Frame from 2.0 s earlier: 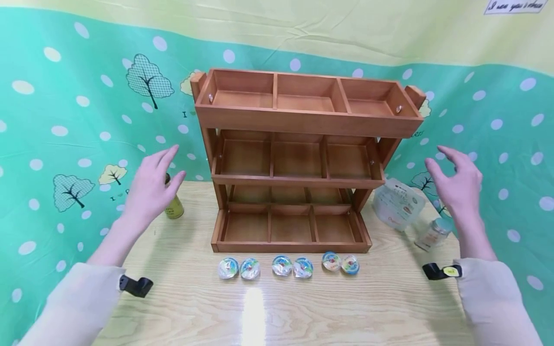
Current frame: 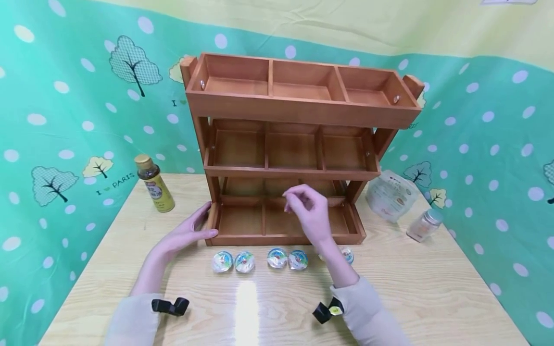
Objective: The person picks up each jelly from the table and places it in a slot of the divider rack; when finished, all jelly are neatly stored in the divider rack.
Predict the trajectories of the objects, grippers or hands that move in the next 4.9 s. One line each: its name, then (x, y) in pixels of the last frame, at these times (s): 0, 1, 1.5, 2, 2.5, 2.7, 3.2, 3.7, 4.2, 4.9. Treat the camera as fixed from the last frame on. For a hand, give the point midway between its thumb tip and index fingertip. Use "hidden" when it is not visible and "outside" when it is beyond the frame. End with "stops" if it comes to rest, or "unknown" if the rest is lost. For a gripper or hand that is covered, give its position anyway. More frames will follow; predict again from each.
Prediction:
small jelly cup with blue lid: (245, 261) (245, 261) (244, 261) (245, 261) (247, 257) (251, 244) (258, 207) (253, 201) (252, 205) (251, 209)
right hand: (283, 196) (232, 260) (234, 267) (235, 269) (238, 262) (242, 249) (249, 211) (243, 204) (242, 210) (242, 213)

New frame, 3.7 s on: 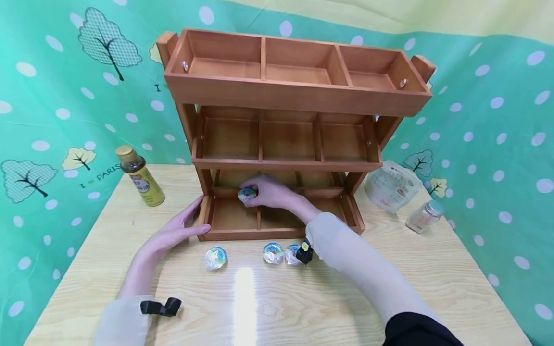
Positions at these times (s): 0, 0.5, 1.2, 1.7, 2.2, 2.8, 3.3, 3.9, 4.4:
right hand: (237, 197) (236, 203) (236, 206) (239, 201) (247, 191) (223, 219) (204, 248) (202, 264) (204, 265)

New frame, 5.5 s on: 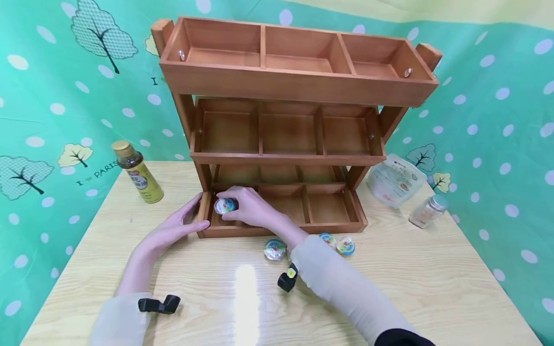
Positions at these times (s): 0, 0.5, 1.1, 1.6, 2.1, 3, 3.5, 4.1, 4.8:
small jelly cup with blue lid: (297, 252) (297, 252) (297, 252) (297, 252) (297, 252) (297, 252) (297, 252) (301, 250) (305, 212)
right hand: (214, 208) (214, 210) (214, 214) (217, 211) (246, 214) (280, 247) (287, 260) (293, 258) (294, 218)

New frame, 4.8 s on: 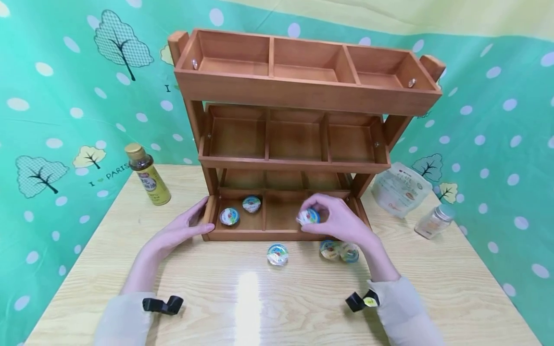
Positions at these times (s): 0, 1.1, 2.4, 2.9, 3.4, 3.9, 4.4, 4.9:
small jelly cup with blue lid: (308, 217) (276, 206) stops
right hand: (298, 223) (267, 208) (270, 209) (282, 216) (272, 238) (268, 256) (268, 261) (269, 262)

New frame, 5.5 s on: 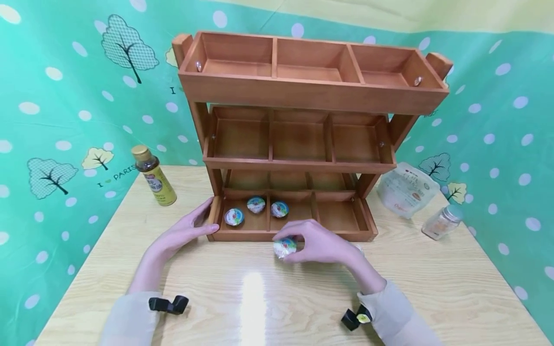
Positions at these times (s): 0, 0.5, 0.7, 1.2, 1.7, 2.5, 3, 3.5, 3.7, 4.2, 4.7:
small jelly cup with blue lid: (284, 248) (288, 206) (292, 202) (300, 202) (299, 207) stops
right hand: (274, 253) (278, 210) (283, 205) (291, 204) (290, 208) (291, 212) (289, 206) (301, 204) (309, 210) (341, 241) (351, 256)

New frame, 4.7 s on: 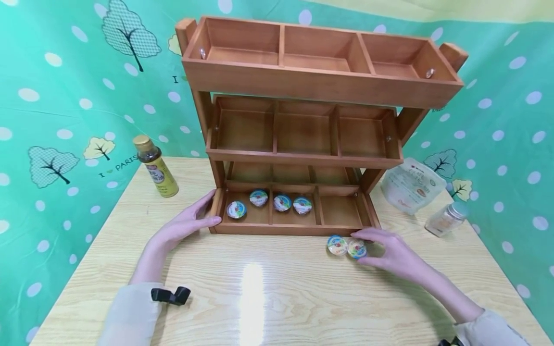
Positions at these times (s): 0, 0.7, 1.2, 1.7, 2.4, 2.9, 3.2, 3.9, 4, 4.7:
yellow jelly cup with blue lid: (357, 249) (367, 235) (349, 199) (331, 189) (329, 199) (329, 203) stops
right hand: (353, 251) (361, 239) (342, 201) (325, 192) (322, 201) stops

